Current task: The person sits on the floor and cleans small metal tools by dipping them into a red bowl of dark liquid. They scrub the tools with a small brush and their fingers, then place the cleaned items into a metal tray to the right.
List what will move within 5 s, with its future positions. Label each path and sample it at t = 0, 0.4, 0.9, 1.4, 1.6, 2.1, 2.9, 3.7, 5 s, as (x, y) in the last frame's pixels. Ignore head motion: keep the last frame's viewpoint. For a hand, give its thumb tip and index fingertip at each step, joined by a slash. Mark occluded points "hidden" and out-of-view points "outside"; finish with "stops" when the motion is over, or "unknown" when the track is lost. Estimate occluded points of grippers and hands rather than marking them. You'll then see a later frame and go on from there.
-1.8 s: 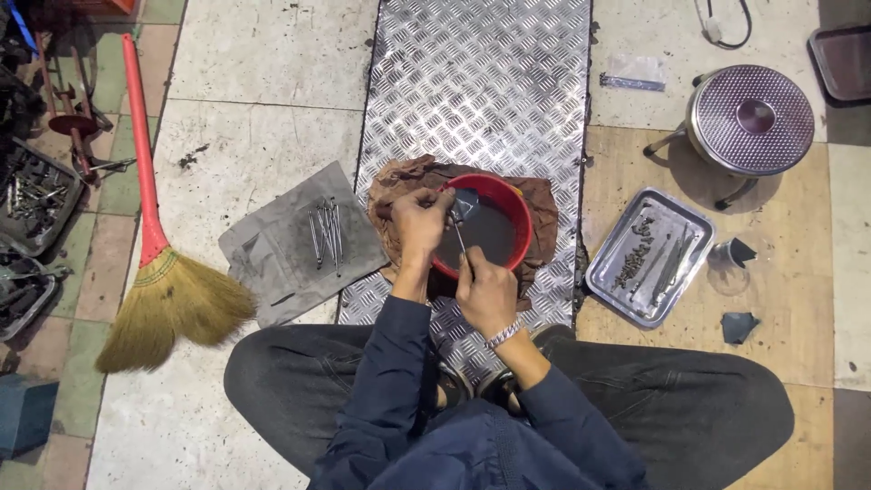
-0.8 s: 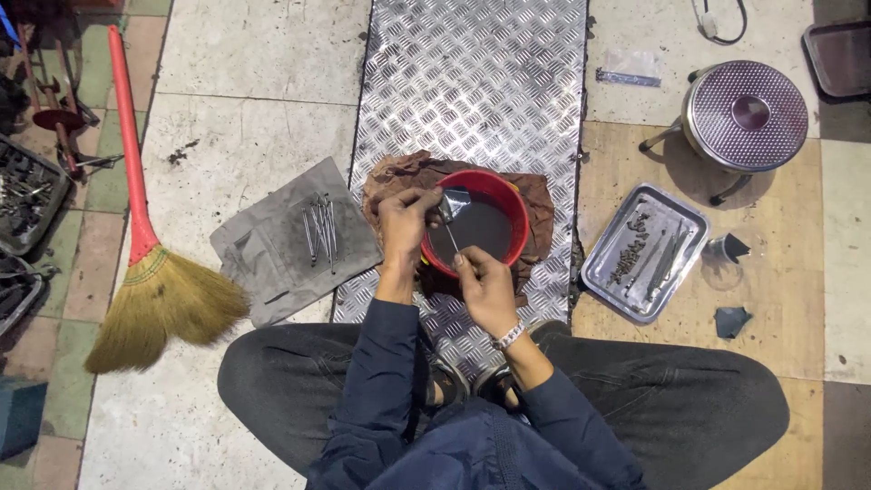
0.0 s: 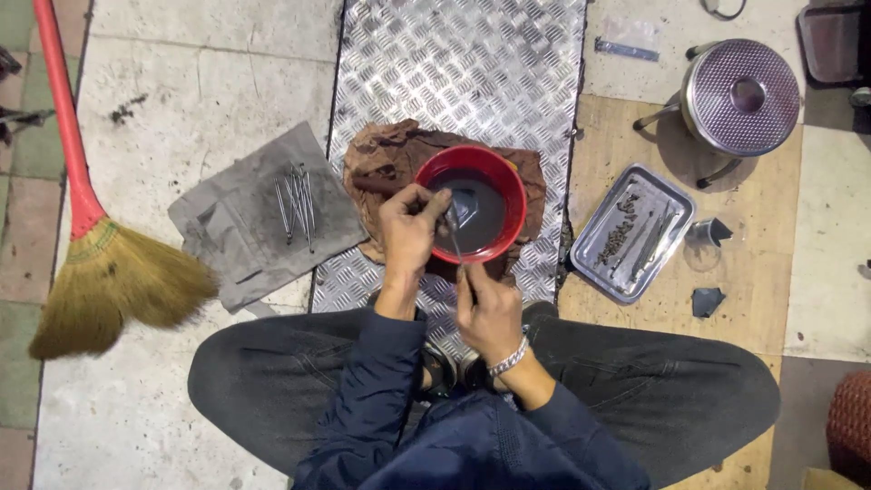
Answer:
thin metal spoke: (456, 245) (461, 245) (472, 256) (471, 250) (473, 220) (463, 253) (469, 216) (472, 259) (467, 250)
dark sandpaper piece: (460, 208) (466, 213) (468, 213) (478, 214) (495, 229) (460, 213) (491, 225) (471, 219) (470, 215)
left hand: (446, 193)/(442, 205) (454, 198)/(451, 208) (455, 197)/(450, 207) (464, 204)/(456, 214) (484, 216)/(474, 226) (450, 195)/(447, 208) (479, 213)/(473, 225) (460, 203)/(454, 216) (455, 198)/(454, 209)
right hand: (462, 269)/(458, 268) (467, 265)/(463, 268) (485, 277)/(475, 291) (479, 271)/(467, 281) (479, 258)/(469, 266) (477, 276)/(462, 289) (480, 258)/(469, 264) (480, 282)/(472, 291) (477, 276)/(465, 277)

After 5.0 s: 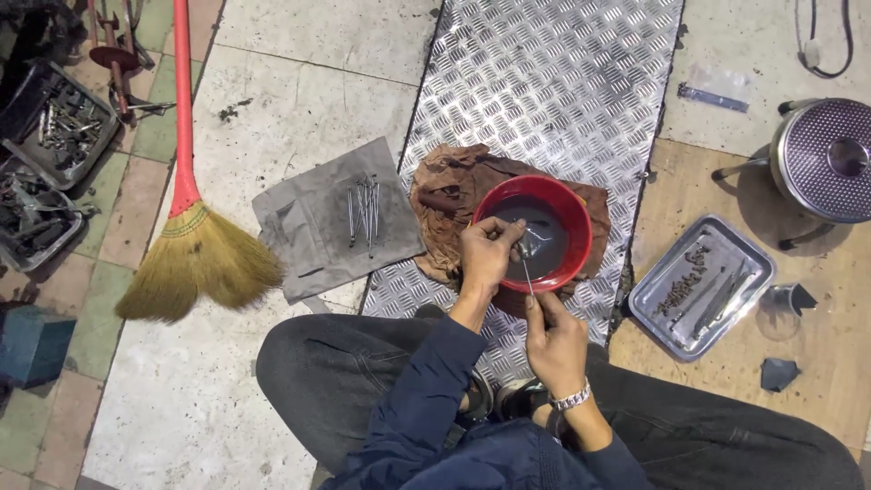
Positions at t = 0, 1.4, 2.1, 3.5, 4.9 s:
dark sandpaper piece: (532, 242) (536, 240) (532, 236) (522, 230) (521, 227)
left hand: (520, 224)/(517, 235) (522, 226)/(521, 233) (522, 224)/(522, 231) (514, 213)/(517, 225) (513, 218)/(508, 214)
right hand: (535, 302)/(522, 301) (534, 296)/(526, 299) (534, 290)/(526, 295) (525, 286)/(518, 290) (520, 291)/(516, 295)

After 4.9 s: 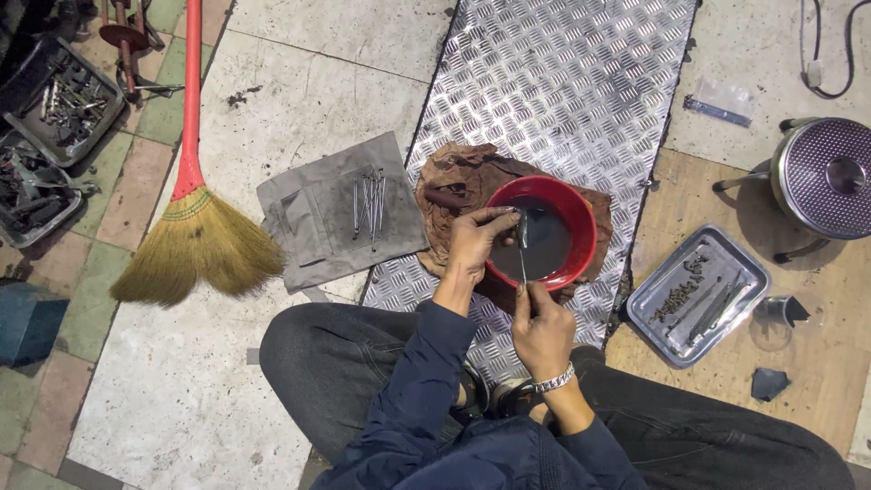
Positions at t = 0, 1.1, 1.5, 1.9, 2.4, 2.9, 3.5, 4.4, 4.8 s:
thin metal spoke: (523, 263) (527, 267) (518, 267) (524, 262) (526, 264) (523, 264) (519, 237) (513, 256) (515, 246)
left hand: (518, 217)/(513, 213) (520, 223)/(521, 223) (512, 223)/(514, 226) (515, 224)/(519, 225) (518, 226)/(522, 230) (513, 226)/(519, 229) (516, 233)/(518, 232) (507, 222)/(510, 224) (510, 230)/(515, 230)
right hand: (523, 288)/(519, 292) (530, 287)/(521, 289) (519, 291)/(513, 297) (528, 280)/(515, 284) (528, 281)/(515, 289) (526, 280)/(512, 290) (527, 269)/(512, 279) (520, 296)/(514, 285) (523, 291)/(510, 287)

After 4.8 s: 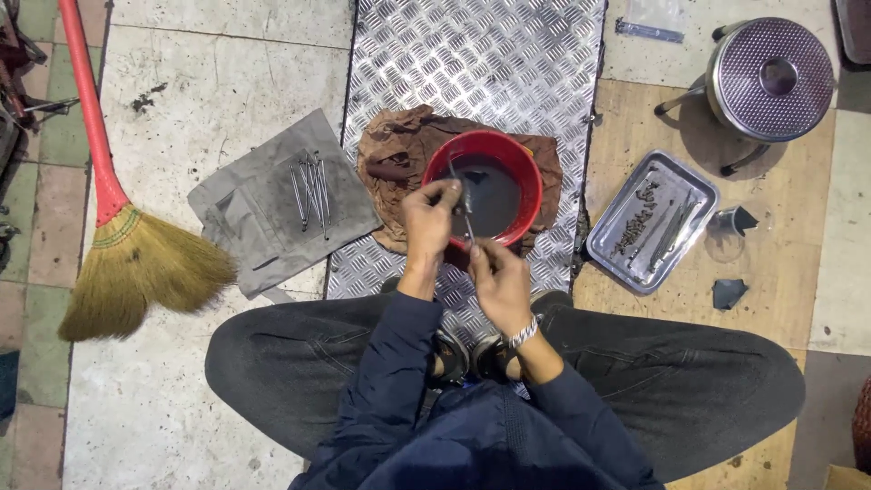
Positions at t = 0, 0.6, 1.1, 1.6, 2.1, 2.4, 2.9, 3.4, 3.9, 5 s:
thin metal spoke: (461, 204) (467, 195) (472, 179) (471, 180) (455, 206) (457, 230) (476, 187) (514, 197) (563, 165) (469, 193)
dark sandpaper piece: (470, 189) (478, 193) (486, 194) (484, 196) (463, 184) (459, 185) (495, 203) (496, 221) (461, 203) (461, 191)
left hand: (455, 187)/(460, 187) (466, 189)/(471, 192) (473, 193)/(476, 193) (472, 192)/(478, 194) (453, 183)/(453, 187) (446, 182)/(445, 185) (481, 197)/(479, 199) (495, 214)/(491, 215) (459, 199)/(454, 197) (457, 191)/(452, 184)
right hand: (476, 251)/(463, 249) (479, 237)/(470, 241) (480, 226)/(476, 232) (480, 225)/(469, 236) (466, 246)/(459, 252) (463, 261)/(461, 267) (482, 239)/(468, 248) (555, 194)/(543, 173) (584, 154)/(582, 159) (474, 192)/(472, 184)

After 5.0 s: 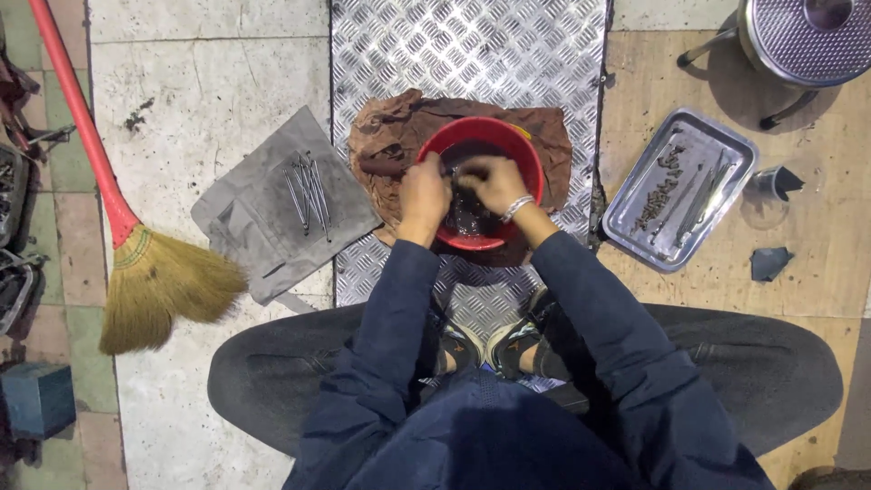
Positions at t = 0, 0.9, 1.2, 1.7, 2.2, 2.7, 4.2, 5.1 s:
thin metal spoke: (457, 182) (446, 149) (442, 149) (434, 151) (440, 156) (437, 160) (431, 167) (430, 193)
dark sandpaper piece: (450, 180) (444, 166) (443, 169) (432, 159) (443, 143) (444, 148) (441, 162) (428, 164)
left hand: (445, 181)/(439, 173) (430, 160)/(419, 161) (430, 159)/(420, 160) (414, 160)/(411, 149) (429, 161)/(422, 140) (426, 157)/(422, 152) (425, 156)/(430, 159) (413, 152)/(422, 160)
right hand: (463, 181)/(461, 172) (469, 152)/(474, 144) (463, 153)/(462, 145) (458, 160)/(454, 150) (456, 166)/(456, 160) (448, 167)/(450, 174) (446, 192)/(437, 200) (438, 210)/(432, 219)

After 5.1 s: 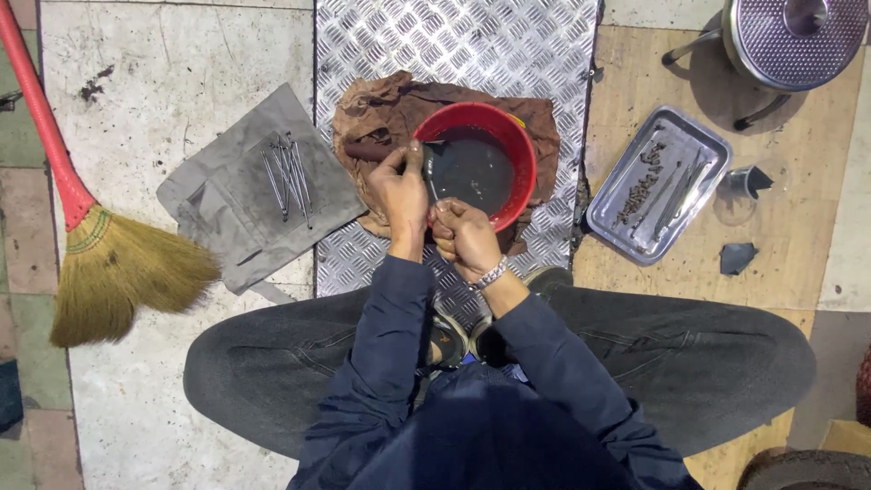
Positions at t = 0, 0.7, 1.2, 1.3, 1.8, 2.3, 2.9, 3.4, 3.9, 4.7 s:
thin metal spoke: (431, 188) (430, 186) (429, 187) (428, 187) (436, 184) (438, 171) (436, 175) (444, 165) (468, 156) (471, 120)
dark sandpaper piece: (430, 158) (429, 157) (429, 159) (426, 157) (433, 155) (440, 158) (438, 160) (458, 164) (476, 183) (473, 208)
left hand: (416, 144)/(424, 153) (410, 145)/(417, 151) (415, 149)/(423, 159) (411, 147)/(419, 155) (417, 149)/(427, 157) (426, 149)/(436, 158) (424, 150)/(432, 157) (442, 160)/(448, 163) (464, 167)/(469, 172) (458, 197)/(457, 198)
right hand: (440, 206)/(433, 215) (437, 205)/(430, 214) (439, 195)/(432, 205) (436, 205)/(430, 214) (443, 193)/(435, 206) (450, 191)/(441, 202) (447, 194)/(441, 201) (455, 189)/(448, 200) (468, 144)/(470, 143) (528, 54)/(523, 52)

